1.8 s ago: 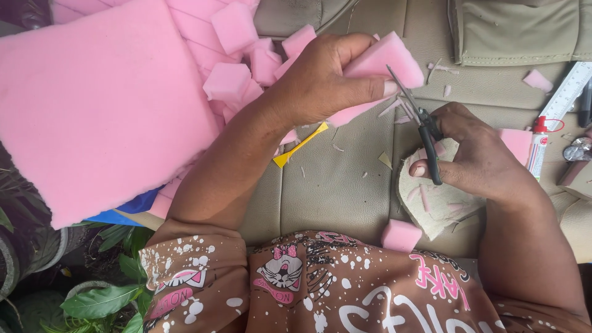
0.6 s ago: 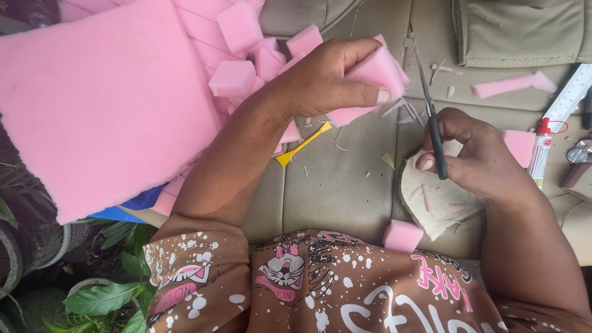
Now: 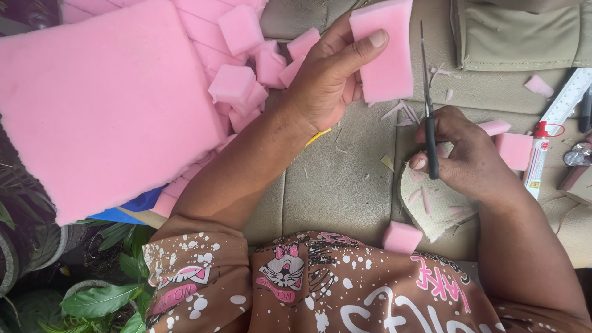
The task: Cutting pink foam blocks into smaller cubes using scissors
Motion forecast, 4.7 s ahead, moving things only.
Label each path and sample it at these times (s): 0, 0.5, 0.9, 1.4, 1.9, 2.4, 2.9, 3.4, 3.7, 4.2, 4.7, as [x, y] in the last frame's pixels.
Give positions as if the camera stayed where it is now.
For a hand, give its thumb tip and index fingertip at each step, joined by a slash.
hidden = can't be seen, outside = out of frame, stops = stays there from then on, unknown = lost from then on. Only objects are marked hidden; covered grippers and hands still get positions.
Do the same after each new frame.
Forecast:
black-handled scissors: [429, 113] [431, 111] [422, 112] [425, 114] [426, 107] [430, 98] [440, 95] [434, 102] [428, 104] [481, 92] [465, 94]
rectangular pink foam block: [384, 51] [378, 44] [385, 49] [390, 54] [398, 67] [404, 73] [414, 89] [404, 68] [395, 53] [413, 126] [389, 71]
left hand: [380, 41]/[386, 19] [382, 55]/[375, 21] [389, 62]/[381, 22] [393, 70]/[388, 30] [400, 84]/[399, 42] [406, 90]/[406, 49] [410, 105]/[416, 63] [398, 82]/[405, 44] [396, 69]/[391, 33] [395, 137]/[407, 100] [402, 84]/[402, 61]
right hand: [413, 163]/[417, 143] [412, 161]/[419, 143] [404, 159]/[416, 152] [403, 163]/[418, 154] [404, 158]/[418, 152] [407, 151]/[419, 146] [413, 143]/[417, 136] [410, 152]/[420, 145] [407, 154]/[417, 148] [429, 135]/[442, 109] [421, 143]/[424, 128]

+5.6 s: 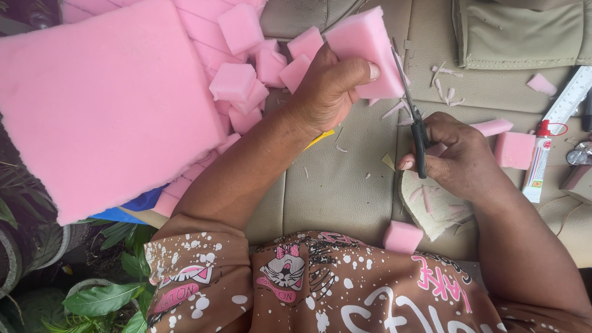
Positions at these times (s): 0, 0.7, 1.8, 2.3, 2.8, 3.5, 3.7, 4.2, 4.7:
black-handled scissors: [414, 113] [440, 98] [484, 82] [481, 85] [492, 79] [456, 97] [428, 106] [425, 115] [423, 107]
rectangular pink foam block: [367, 54] [381, 70] [418, 98] [419, 94] hidden hidden hidden hidden hidden
pink foam block with ragged edges: [376, 56] [376, 56] [376, 56] [376, 56] [376, 56] [405, 53] [378, 39] [395, 58] [397, 65]
left hand: [373, 73]/[381, 60] [386, 88]/[397, 63] [412, 89]/[428, 82] [402, 79]/[407, 26] [373, 62]/[390, 36] [396, 74]/[388, 43] [395, 47]/[386, 14] [405, 68]/[399, 46] [409, 79]/[406, 56]
right hand: [401, 165]/[418, 157] [411, 149]/[423, 145] [470, 134]/[444, 156] [435, 127]/[433, 119] [448, 122]/[437, 120] [419, 146]/[420, 121] [404, 161]/[410, 131] [403, 163]/[414, 143] [400, 153]/[413, 152]

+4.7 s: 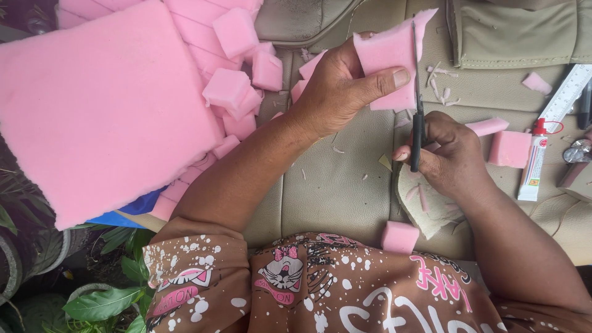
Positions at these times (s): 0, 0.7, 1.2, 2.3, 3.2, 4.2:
black-handled scissors: [418, 106] [414, 109] [433, 98] [423, 99] [415, 104] [480, 85]
pink foam block with ragged edges: [389, 65] [383, 83] [381, 87] [393, 72] [384, 65] [409, 108]
left hand: [403, 79]/[400, 55] [397, 68]/[395, 57] [384, 76]/[393, 55] [392, 65]/[396, 32] [386, 65]/[387, 28] [406, 87]/[419, 67]
right hand: [396, 152]/[409, 151] [394, 155]/[412, 156] [403, 145]/[411, 148] [403, 146]/[410, 148] [395, 157]/[407, 143] [430, 127]/[432, 126]

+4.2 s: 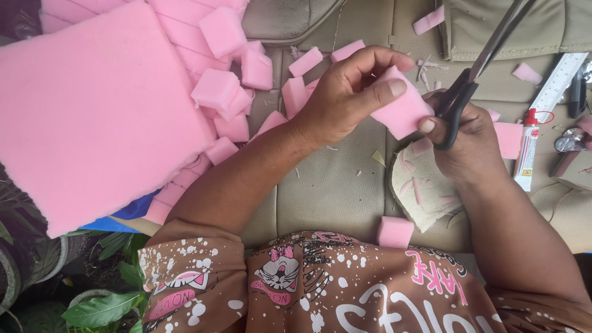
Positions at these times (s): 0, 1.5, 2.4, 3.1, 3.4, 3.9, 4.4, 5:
black-handled scissors: [470, 79] [405, 115] [401, 111] [420, 94] [433, 90] [441, 90] [410, 99] [416, 96]
pink foam block with ragged edges: [401, 104] [351, 71] [362, 80] [359, 84] [392, 118] [380, 56] [372, 53] [379, 60]
left hand: [395, 83]/[407, 62] [370, 88]/[355, 81] [363, 78]/[340, 81] [353, 90]/[361, 71] [387, 126]/[405, 79] [381, 70]/[378, 38] [375, 67]/[366, 33] [384, 73]/[374, 41]
right hand: [422, 122]/[424, 121] [401, 165]/[419, 159] [393, 159]/[416, 152] [403, 145]/[411, 143] [408, 136]/[414, 125] [414, 138]/[411, 125] [386, 151]/[396, 139] [388, 146]/[400, 141]

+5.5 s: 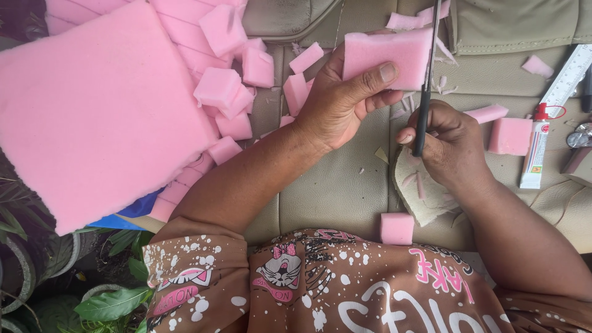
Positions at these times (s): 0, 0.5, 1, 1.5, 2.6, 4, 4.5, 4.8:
black-handled scissors: [426, 85] [428, 93] [409, 97] [404, 96] [402, 93] [409, 94] [415, 90] [406, 92]
pink foam block with ragged edges: [388, 60] [362, 38] [357, 25] [355, 29] [363, 42] [385, 74] [369, 63] [378, 71]
left hand: [389, 71]/[384, 42] [361, 43]/[362, 16] [373, 40]/[356, 8] [374, 42]/[357, 11] [362, 26]/[366, 8] [390, 59]/[392, 46] [362, 52]/[372, 32] [376, 61]/[387, 40]
right hand: [398, 134]/[412, 137] [406, 145]/[411, 133] [395, 155]/[409, 134] [390, 147]/[409, 144] [388, 141]/[402, 143] [387, 143]/[400, 143] [395, 141]/[410, 139] [388, 140]/[400, 138]

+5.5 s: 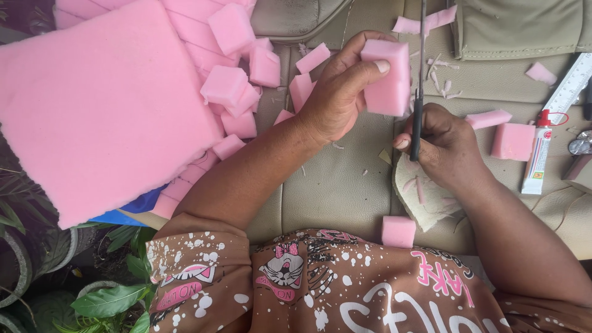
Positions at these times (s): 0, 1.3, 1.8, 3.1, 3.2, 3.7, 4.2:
black-handled scissors: [419, 93] [419, 109] [412, 108] [415, 101] [416, 101] [442, 81] [437, 76]
pink foam block with ragged edges: [386, 77] [368, 76] [369, 82] [371, 80] [372, 80] [338, 24] hidden
left hand: [381, 67]/[391, 44] [392, 81]/[379, 73] [391, 89]/[358, 82] [388, 80]/[373, 80] [388, 80]/[377, 80] [328, 19]/[305, 29] [368, 48]/[346, 24]
right hand: [394, 140]/[406, 142] [412, 165]/[419, 144] [403, 160]/[427, 155] [401, 145]/[426, 144] [402, 143]/[426, 144] [419, 124]/[425, 119] [417, 122]/[424, 118]

